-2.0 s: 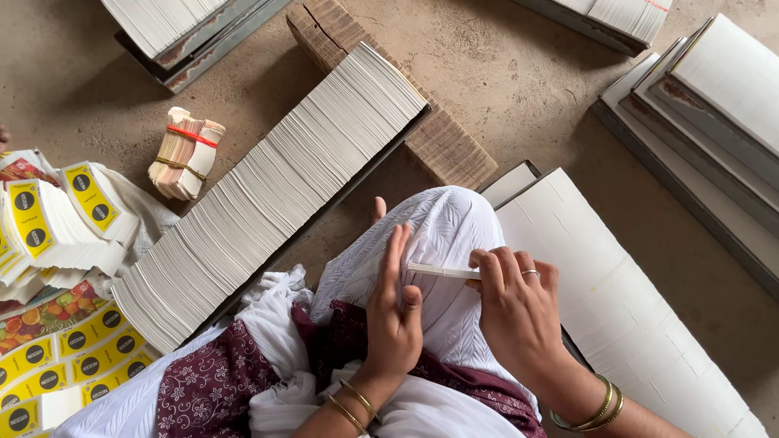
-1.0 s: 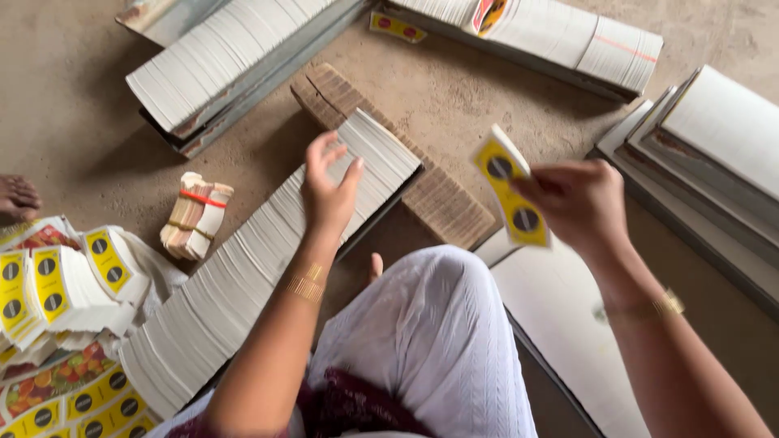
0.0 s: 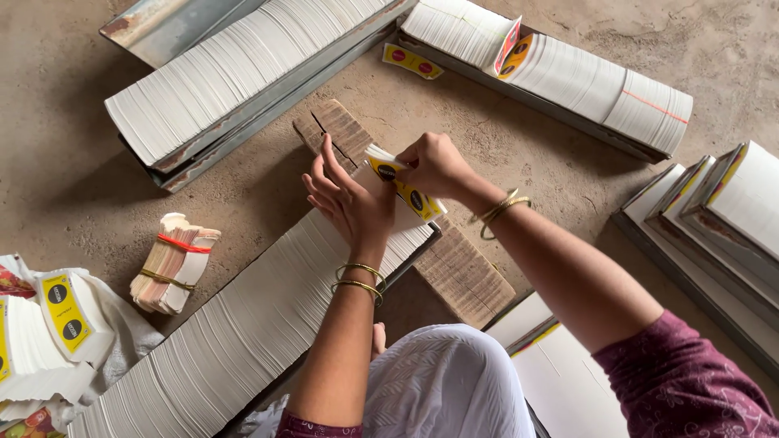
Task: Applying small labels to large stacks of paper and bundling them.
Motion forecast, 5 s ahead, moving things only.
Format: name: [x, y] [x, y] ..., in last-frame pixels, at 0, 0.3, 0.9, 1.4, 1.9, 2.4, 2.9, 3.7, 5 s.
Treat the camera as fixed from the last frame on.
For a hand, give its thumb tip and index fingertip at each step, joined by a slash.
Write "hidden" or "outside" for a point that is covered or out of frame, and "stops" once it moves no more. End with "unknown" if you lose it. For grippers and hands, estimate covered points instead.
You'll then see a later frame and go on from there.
left hand: [396, 176]/[322, 139] [395, 175]/[324, 138] [387, 178]/[322, 138] [390, 175]/[324, 135] [379, 178]/[319, 135] [381, 183]/[319, 139] [382, 167]/[316, 138] [379, 190]/[314, 145] [376, 223]/[350, 193]
right hand: [400, 174]/[394, 161] [403, 179]/[392, 171] [420, 199]/[424, 201] [382, 152]/[387, 148] [416, 202]/[419, 190] [402, 184]/[403, 177] [375, 168]/[397, 171] [411, 197]/[423, 192] [407, 186]/[413, 180]

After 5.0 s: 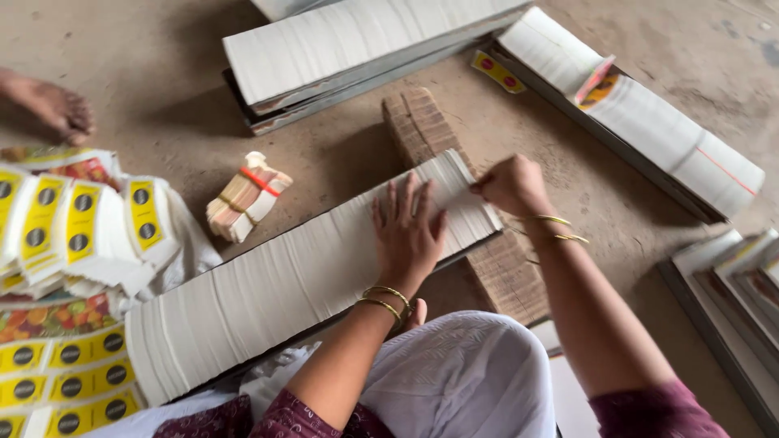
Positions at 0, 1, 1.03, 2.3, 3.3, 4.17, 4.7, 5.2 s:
small stack of yellow labels: [144, 214] [144, 214] [144, 214] [115, 228] [115, 223] [116, 222] [125, 229] outside
left hand: [441, 212]/[426, 178] [470, 175]/[435, 110] [468, 175]/[434, 110] [169, 232]/[160, 238] [124, 224]/[129, 232] [123, 229]/[128, 234] [134, 240]/[141, 248] outside
right hand: [472, 190]/[477, 186] [488, 190]/[486, 185] [486, 191]/[483, 186] [417, 218]/[424, 215] [376, 225]/[376, 211] [374, 229]/[373, 211] [370, 233]/[369, 215] outside

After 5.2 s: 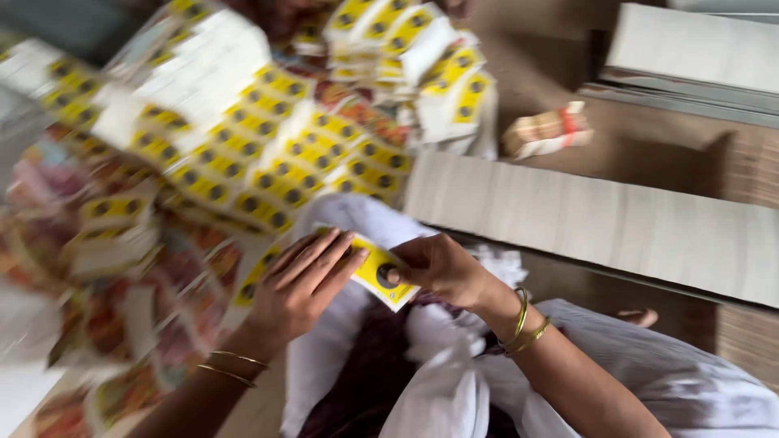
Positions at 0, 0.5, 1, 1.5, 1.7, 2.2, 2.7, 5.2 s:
small stack of yellow labels: [369, 265] [302, 296] [292, 299] [334, 298] [328, 297] [390, 317] outside hidden
left hand: [341, 272]/[360, 249] [295, 306]/[293, 283] [228, 335]/[238, 283] [284, 308]/[299, 287] [291, 306]/[306, 286] [356, 315]/[384, 302] outside [732, 242]/[731, 238]
right hand: [389, 280]/[385, 274] [327, 302]/[313, 275] [324, 306]/[312, 281] [402, 277]/[396, 264] [377, 273]/[356, 260] [402, 351]/[403, 318] outside unknown

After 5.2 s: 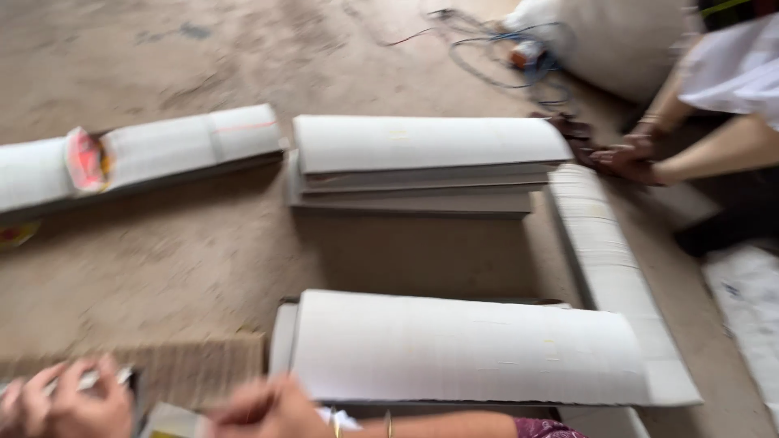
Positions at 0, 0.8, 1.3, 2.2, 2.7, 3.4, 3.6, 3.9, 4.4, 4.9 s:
small stack of yellow labels: hidden [92, 379] [84, 376] [84, 370] [71, 388] [62, 387] [57, 389] [58, 392] [60, 389] outside
left hand: [94, 371]/[86, 374] [21, 403]/outside [19, 396]/outside [31, 407]/outside [14, 392]/outside [25, 392]/outside [26, 394]/outside [26, 396]/outside [24, 404]/outside outside

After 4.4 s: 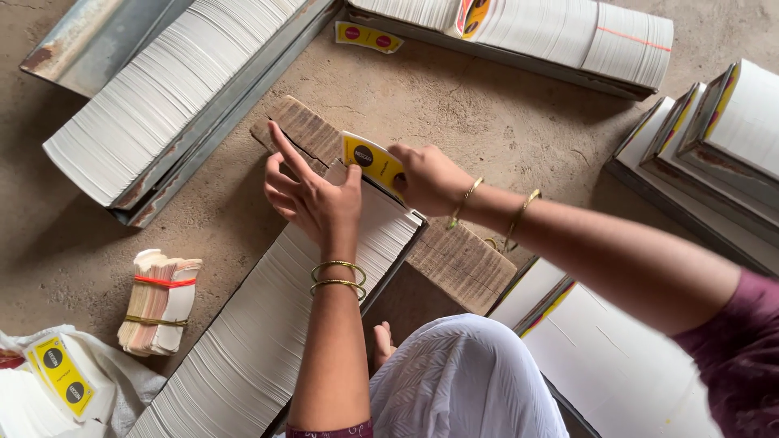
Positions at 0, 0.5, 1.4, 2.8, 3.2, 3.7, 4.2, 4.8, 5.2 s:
small stack of yellow labels: [377, 165] [472, 368] outside outside outside [511, 199] [384, 161] stops
left hand: [359, 160]/[270, 128] [425, 343]/[410, 311] outside/[450, 434] outside outside [373, 159]/[318, 121] [374, 148]/[282, 125] stops
right hand: [391, 184]/[387, 156] [542, 379]/[507, 356] outside/[531, 437] outside outside [503, 179]/[506, 166] [372, 146]/[373, 134] [360, 146]/[369, 141] [353, 147]/[356, 135]

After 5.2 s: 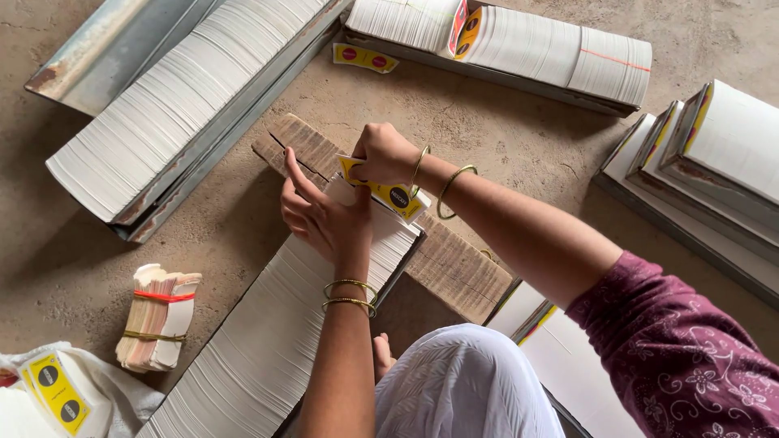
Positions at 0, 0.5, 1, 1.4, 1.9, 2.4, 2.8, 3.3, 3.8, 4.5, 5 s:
small stack of yellow labels: [382, 187] [379, 187] [376, 186] [370, 183] [373, 185] [381, 193] [381, 191] [378, 194] stops
left hand: [370, 177]/[285, 153] [372, 175]/[291, 152] [367, 184]/[290, 153] [368, 181]/[287, 155] [362, 180]/[286, 155] [364, 175]/[285, 154] [368, 181]/[287, 153] [364, 179]/[290, 153] [357, 191]/[281, 158] [357, 184]/[276, 159] [360, 186]/[278, 160]
right hand: [352, 176]/[355, 164] [371, 186]/[372, 182] [409, 211]/[396, 195] [409, 204]/[401, 208] [421, 203]/[411, 213] [351, 176]/[369, 179] [358, 161]/[357, 163] [365, 169]/[370, 171] [403, 206]/[402, 202] [332, 174]/[365, 178] [345, 180]/[362, 156]

